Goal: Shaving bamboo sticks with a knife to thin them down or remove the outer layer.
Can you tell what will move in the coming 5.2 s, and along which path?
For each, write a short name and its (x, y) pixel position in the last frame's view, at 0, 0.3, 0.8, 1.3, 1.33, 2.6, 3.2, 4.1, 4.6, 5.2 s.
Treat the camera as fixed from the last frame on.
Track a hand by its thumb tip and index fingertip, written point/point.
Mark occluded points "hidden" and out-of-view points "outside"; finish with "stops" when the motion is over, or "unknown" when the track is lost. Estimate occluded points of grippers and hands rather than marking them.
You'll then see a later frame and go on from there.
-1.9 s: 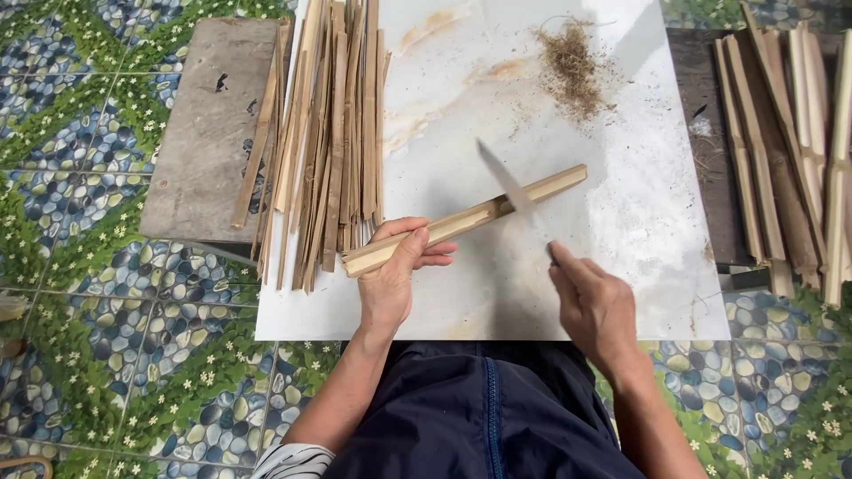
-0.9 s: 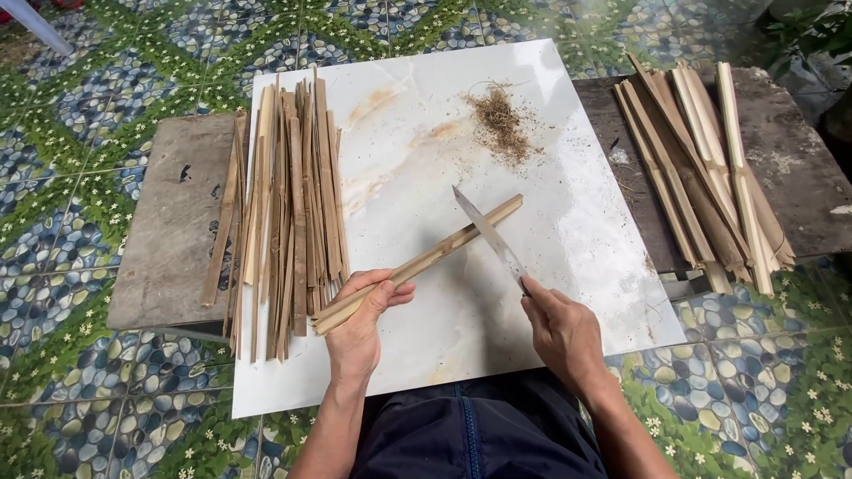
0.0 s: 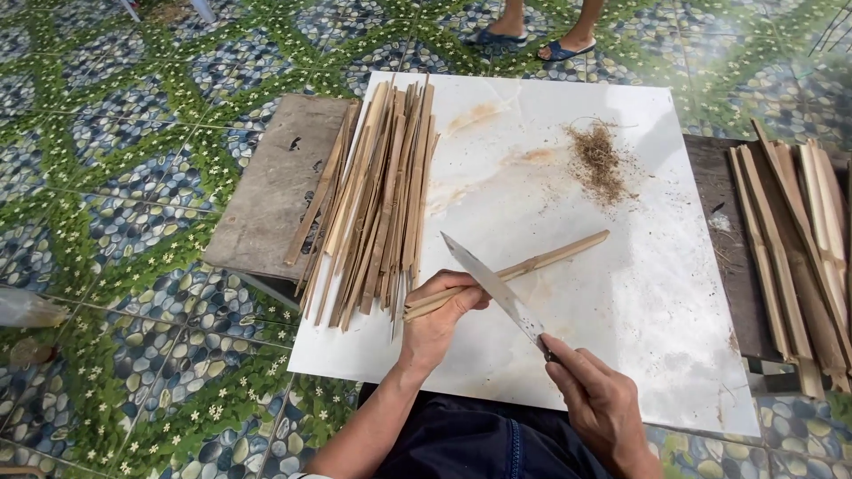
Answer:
wide split bamboo stick: (509, 274) (504, 270) (507, 266) (511, 269) (514, 271) (506, 263) (508, 263) (511, 264) (521, 273) (528, 268)
long steel knife with dark handle: (519, 314) (545, 301) (551, 302) (605, 293) (597, 295) (551, 299) (552, 299) (575, 296) (559, 308) (586, 299)
left hand: (478, 294)/(482, 284) (468, 287)/(460, 280) (470, 289)/(469, 279) (476, 295)/(480, 281) (479, 296)/(483, 282) (459, 275)/(466, 272) (460, 272)/(466, 267) (460, 278)/(465, 271) (458, 279)/(463, 271) (460, 272)/(462, 268)
right hand: (549, 368)/(544, 339) (572, 362)/(574, 334) (577, 355)/(570, 331) (623, 343)/(617, 327) (615, 345)/(609, 328) (579, 348)/(577, 330) (580, 350)/(577, 332) (595, 342)/(592, 326) (577, 358)/(577, 333) (600, 341)/(599, 323)

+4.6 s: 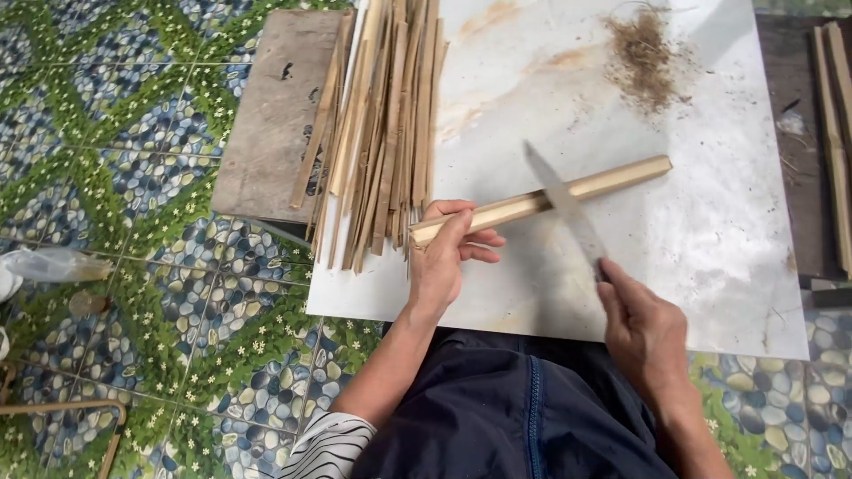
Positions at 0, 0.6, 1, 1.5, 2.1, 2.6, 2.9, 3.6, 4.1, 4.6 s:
wide split bamboo stick: (539, 201) (548, 193) (549, 190) (552, 190) (553, 205) (545, 205) (552, 207) (558, 211) (548, 211) (541, 199)
long steel knife with dark handle: (586, 236) (619, 222) (616, 221) (545, 243) (564, 252) (631, 231) (590, 250) (645, 245) (623, 247) (549, 256)
left hand: (465, 215)/(472, 204) (467, 206)/(470, 200) (468, 204)/(470, 200) (470, 206)/(473, 201) (502, 246)/(493, 232) (500, 246)/(491, 233) (503, 244)/(491, 236) (503, 274)/(504, 243) (505, 264)/(492, 242) (490, 245)/(479, 233)
right hand: (607, 290)/(607, 261) (634, 270)/(634, 248) (629, 269)/(629, 247) (568, 292)/(561, 263) (595, 310)/(595, 285) (649, 285)/(646, 266) (623, 301)/(619, 277) (662, 297)/(660, 281) (643, 298)/(643, 284) (582, 315)/(579, 283)

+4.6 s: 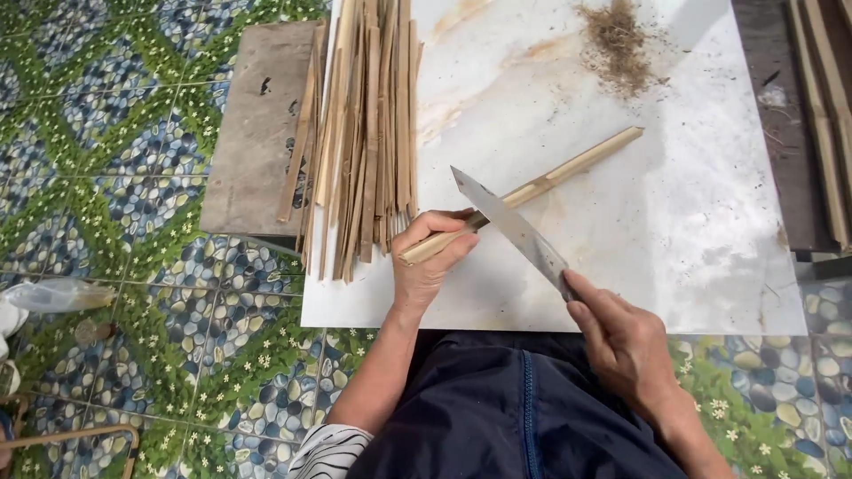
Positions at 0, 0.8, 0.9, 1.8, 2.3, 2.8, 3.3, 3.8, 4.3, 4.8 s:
long steel knife with dark handle: (538, 250) (567, 227) (602, 212) (513, 241) (598, 201) (552, 219) (521, 228) (569, 206) (509, 234) (580, 201)
left hand: (476, 244)/(465, 233) (447, 224)/(447, 221) (444, 222)/(444, 221) (449, 221)/(447, 220) (456, 223)/(453, 219) (451, 218)/(448, 209) (450, 222)/(447, 211) (456, 225)/(453, 213) (452, 222)/(445, 213) (445, 221)/(443, 215)
right hand: (575, 306)/(569, 274) (591, 274)/(585, 254) (623, 263)/(618, 241) (548, 288)/(538, 258) (622, 248)/(616, 229) (577, 270)/(573, 243) (549, 276)/(545, 248) (590, 254)/(589, 230) (537, 282)/(533, 254) (600, 249)/(597, 229)

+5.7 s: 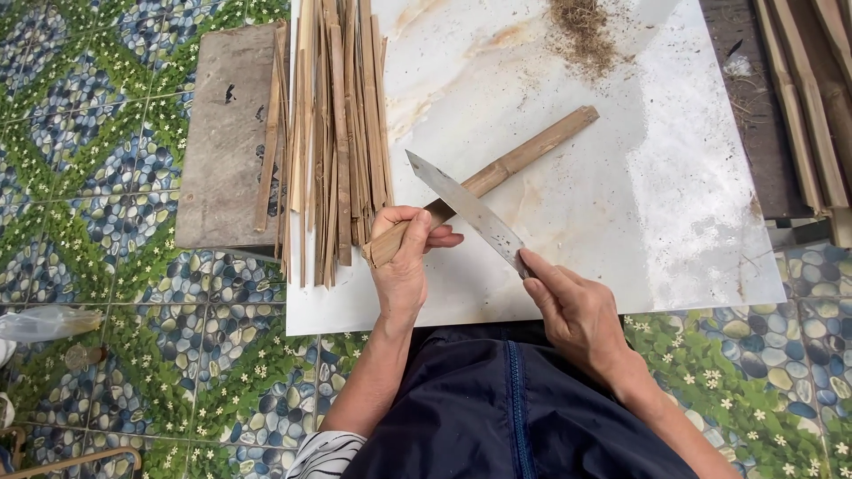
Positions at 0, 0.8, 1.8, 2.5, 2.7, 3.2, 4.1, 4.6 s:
wide split bamboo stick: (482, 182) (480, 179) (480, 178) (479, 178) (478, 181) (473, 182) (460, 191) (457, 191)
long steel knife with dark handle: (494, 232) (530, 207) (507, 213) (491, 219) (537, 191) (522, 197) (580, 162) (526, 188)
left hand: (422, 214)/(418, 215) (410, 208)/(406, 216) (420, 210)/(410, 218) (422, 215)/(407, 218) (422, 216)/(407, 221) (419, 218)/(405, 217) (409, 225)/(394, 222) (403, 223)/(387, 225)
right hand: (526, 279)/(519, 248) (557, 256)/(553, 233) (536, 261)/(533, 234) (521, 263)/(518, 233) (564, 236)/(559, 216) (551, 243)/(548, 220) (603, 199)/(600, 191) (550, 229)/(546, 208)

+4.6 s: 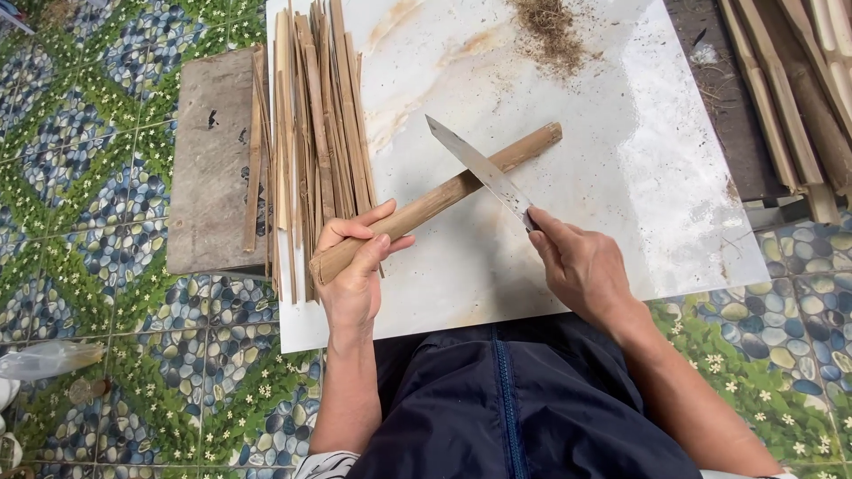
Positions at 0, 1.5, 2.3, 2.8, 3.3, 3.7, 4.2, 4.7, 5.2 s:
wide split bamboo stick: (437, 200) (441, 190) (439, 189) (441, 192) (472, 192) (450, 213) (416, 192) stops
long steel knife with dark handle: (507, 192) (529, 183) (518, 184) (527, 194) (537, 129) (480, 169) (495, 203) (522, 187) (484, 199)
left hand: (385, 235)/(369, 238) (380, 224)/(365, 232) (372, 223)/(358, 229) (371, 226)/(357, 234) (406, 232)/(390, 243) (403, 196)/(395, 214) (361, 172)/(376, 200) (357, 175)/(373, 207) (358, 178)/(371, 209)
right hand: (533, 231)/(529, 210) (542, 230)/(541, 208) (532, 226)/(533, 210) (543, 237)/(542, 220) (500, 179)/(547, 140) (487, 207)/(487, 180) (518, 258)/(513, 229) (537, 236)/(536, 215) (503, 258)/(500, 225)

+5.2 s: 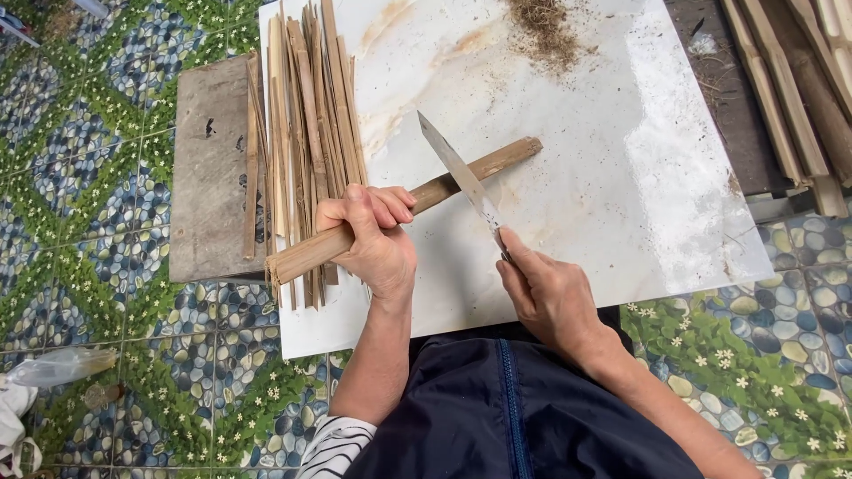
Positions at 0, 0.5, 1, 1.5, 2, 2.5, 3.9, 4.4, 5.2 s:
wide split bamboo stick: (409, 204) (411, 206) (410, 207) (410, 208) (443, 191) (458, 188) stops
long steel knife with dark handle: (481, 202) (534, 184) (483, 203) (543, 179) (497, 200) (458, 229) (476, 205) (468, 211) (460, 224)
left hand: (352, 186)/(366, 216) (354, 188)/(367, 220) (355, 188)/(369, 220) (286, 243)/(298, 224) (359, 220)/(366, 195) (383, 223)/(400, 214) (400, 226)/(416, 227) (404, 230)/(417, 229) (391, 224)/(405, 223)
right hand: (501, 261)/(498, 227) (544, 235)/(543, 212) (505, 262)/(501, 232) (554, 228)/(555, 206) (520, 255)/(517, 225) (495, 278)/(476, 243) (508, 257)/(497, 224) (502, 263)/(487, 231) (496, 271)/(480, 239)

